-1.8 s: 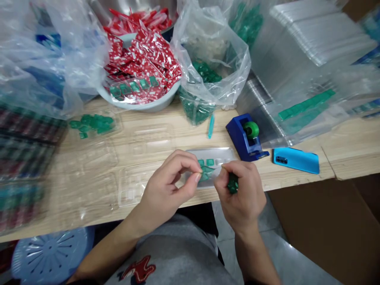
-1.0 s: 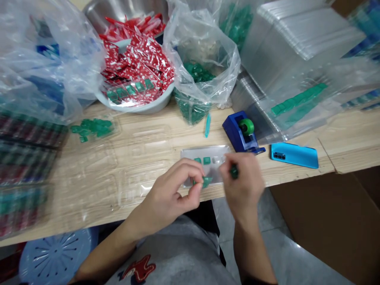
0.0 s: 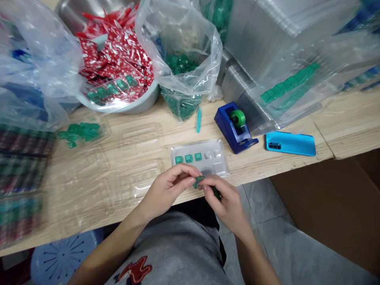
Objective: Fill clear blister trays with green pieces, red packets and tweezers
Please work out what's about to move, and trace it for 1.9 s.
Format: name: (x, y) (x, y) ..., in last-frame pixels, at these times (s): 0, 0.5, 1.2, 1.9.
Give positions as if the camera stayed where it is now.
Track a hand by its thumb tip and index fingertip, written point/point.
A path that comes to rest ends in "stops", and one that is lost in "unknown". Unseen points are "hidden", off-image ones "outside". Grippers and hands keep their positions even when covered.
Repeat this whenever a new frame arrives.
small handful of green pieces: (216, 192) (250, 183) (232, 173) (228, 172)
green square piece: (198, 182) (209, 154) (209, 156) hidden
left hand: (195, 177)/(198, 178) (211, 157)/(214, 153) (213, 161)/(219, 157) (215, 167)/(226, 166)
right hand: (204, 185)/(196, 186) (240, 173)/(236, 170) (243, 157)/(227, 158) (231, 167)/(225, 164)

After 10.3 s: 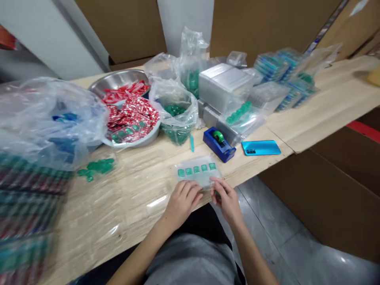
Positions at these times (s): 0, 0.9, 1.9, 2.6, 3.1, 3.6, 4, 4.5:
clear five-slot blister tray: (199, 173) (131, 124) (129, 127) stops
small handful of green pieces: (217, 194) (205, 196) (192, 200) (202, 202) (208, 197) (213, 197) (210, 185) hidden
green square piece: hidden hidden (187, 202) (189, 196) (174, 174) (181, 173) stops
left hand: (200, 192)/(202, 189) (125, 132)/(126, 124) (188, 202)/(194, 196) (188, 197)/(193, 192) (175, 176)/(177, 173) (181, 175)/(185, 169) (181, 174)/(184, 170) (202, 190)/(204, 186)
right hand: (215, 181)/(209, 180) (205, 184)/(199, 182) (191, 198)/(186, 189) (193, 198)/(186, 194) (199, 192)/(193, 185) (203, 192)/(199, 188) (220, 172)/(205, 171) (226, 173)/(202, 164)

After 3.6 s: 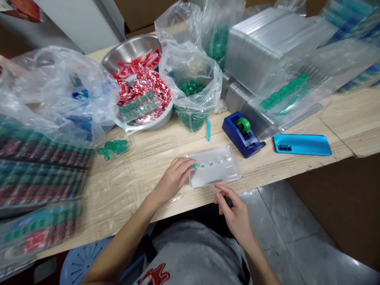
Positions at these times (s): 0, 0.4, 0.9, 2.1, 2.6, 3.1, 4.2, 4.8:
small handful of green pieces: (228, 201) (227, 190) hidden hidden hidden hidden hidden hidden
green square piece: hidden hidden (220, 193) (200, 213) (199, 219) (197, 214) (204, 214) (201, 202)
left hand: (193, 170)/(198, 164) (193, 168)/(197, 164) (216, 196)/(219, 191) (194, 207)/(195, 214) (193, 210)/(191, 215) (192, 206)/(191, 213) unknown
right hand: (216, 194)/(212, 187) (244, 178)/(222, 171) (253, 183)/(220, 164) (199, 217)/(198, 209) (203, 216)/(206, 221) (197, 219)/(197, 214) (211, 214)/(202, 204) (204, 212)/(196, 197)

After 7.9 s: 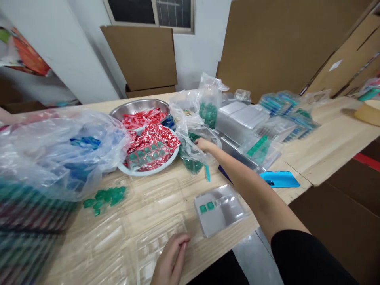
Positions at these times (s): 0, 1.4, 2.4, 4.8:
large handful of green pieces: (195, 140) (221, 197) (232, 203) (255, 219)
green square piece: hidden hidden (212, 196) (220, 210)
left hand: (185, 243)/(191, 239) (217, 200)/(213, 194) (208, 197)/(198, 198) (219, 218)/(218, 210)
right hand: (186, 136)/(189, 135) (214, 202)/(207, 191) (226, 198)/(222, 197) (245, 208)/(242, 212)

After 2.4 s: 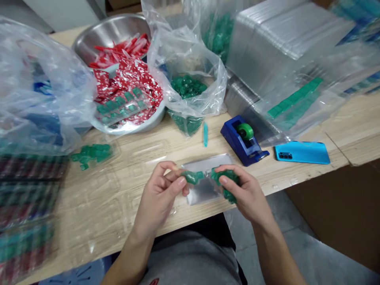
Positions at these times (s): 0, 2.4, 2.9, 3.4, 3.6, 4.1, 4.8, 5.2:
large handful of green pieces: (226, 183) (254, 203) (253, 198) (240, 201) (240, 200) (249, 202) (231, 207) (230, 200)
green square piece: (192, 177) (212, 183) (211, 175) stops
green square piece: hidden hidden hidden (227, 188) (223, 186) (210, 188) (219, 194) hidden
left hand: (184, 177)/(175, 173) (209, 190)/(210, 181) (209, 173)/(211, 173) (227, 192)/(229, 179) (220, 190)/(227, 180) (207, 177)/(209, 180) (210, 191)/(217, 190) (208, 192)/(212, 193)
right hand: (218, 175)/(214, 172) (243, 191)/(238, 191) (248, 185)/(241, 184) (227, 193)/(225, 179) (228, 191)/(226, 177) (240, 188)/(231, 181) (218, 195)/(215, 185) (215, 195)/(213, 188)

